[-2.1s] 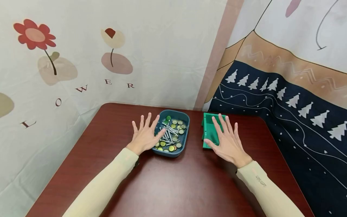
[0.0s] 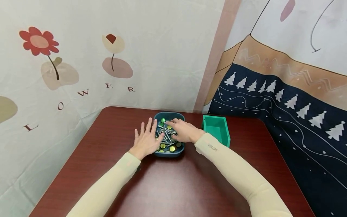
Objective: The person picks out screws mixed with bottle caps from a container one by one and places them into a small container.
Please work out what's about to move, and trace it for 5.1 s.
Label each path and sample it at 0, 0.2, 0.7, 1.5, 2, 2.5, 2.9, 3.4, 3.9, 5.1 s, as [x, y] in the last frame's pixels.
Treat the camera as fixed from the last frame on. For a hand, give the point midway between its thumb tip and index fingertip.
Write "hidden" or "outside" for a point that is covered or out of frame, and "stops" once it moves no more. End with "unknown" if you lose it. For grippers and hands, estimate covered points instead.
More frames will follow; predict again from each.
silver screw: hidden hidden hidden hidden [174, 125] [183, 121] [196, 119] [208, 119] hidden hidden
right hand: [164, 130] [161, 131] [161, 132] [164, 133] [168, 129] [180, 122] [193, 120] [203, 119] [205, 126] [193, 118]

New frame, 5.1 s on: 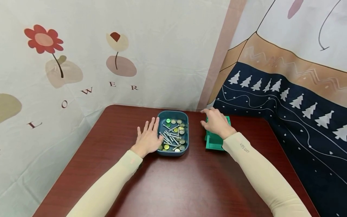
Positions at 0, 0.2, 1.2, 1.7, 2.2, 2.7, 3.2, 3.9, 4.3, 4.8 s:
silver screw: hidden hidden hidden hidden hidden [170, 130] [172, 126] [176, 121] [184, 119] [196, 117]
right hand: [197, 117] [189, 118] [165, 131] [163, 135] [161, 134] [164, 133] [166, 127] [170, 122] [177, 121] [189, 118]

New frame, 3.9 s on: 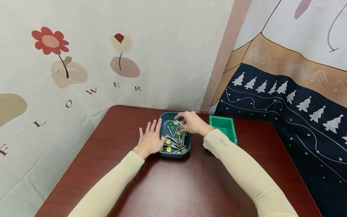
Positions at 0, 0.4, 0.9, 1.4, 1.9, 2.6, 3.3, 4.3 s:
silver screw: [178, 122] [186, 120] [198, 119] [210, 119] [217, 122] [217, 128] [213, 131] [213, 131]
right hand: [172, 123] [179, 122] [191, 120] [203, 120] [210, 122] [211, 129] [212, 125] [198, 122]

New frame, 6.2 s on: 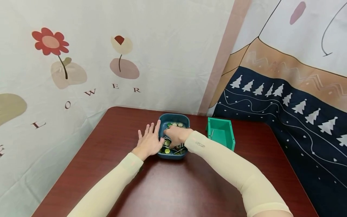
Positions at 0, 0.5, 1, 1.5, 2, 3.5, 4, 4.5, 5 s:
silver screw: hidden hidden hidden [173, 133] [174, 132] [188, 123] [199, 123] [207, 122] [216, 123]
right hand: [161, 142] [162, 138] [164, 137] [167, 136] [170, 134] [182, 124] [192, 124] [201, 122] [209, 124]

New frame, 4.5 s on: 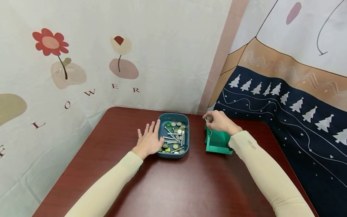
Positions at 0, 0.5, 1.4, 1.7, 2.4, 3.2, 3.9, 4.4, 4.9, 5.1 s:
silver screw: [207, 121] [215, 122] [212, 132] stops
right hand: [200, 121] [208, 124] [211, 127] [209, 126] [204, 119] [187, 122] [166, 132] [165, 139] stops

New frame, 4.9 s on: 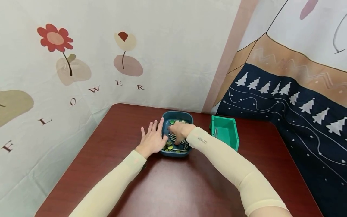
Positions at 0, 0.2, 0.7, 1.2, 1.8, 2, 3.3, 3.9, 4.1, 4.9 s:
silver screw: hidden hidden [174, 130] [177, 126] [181, 125] [183, 125] [209, 125] [222, 125] [225, 124] [220, 134]
right hand: [168, 139] [168, 138] [168, 133] [169, 127] [173, 126] [175, 125] [200, 123] [213, 122] [216, 122] [214, 125]

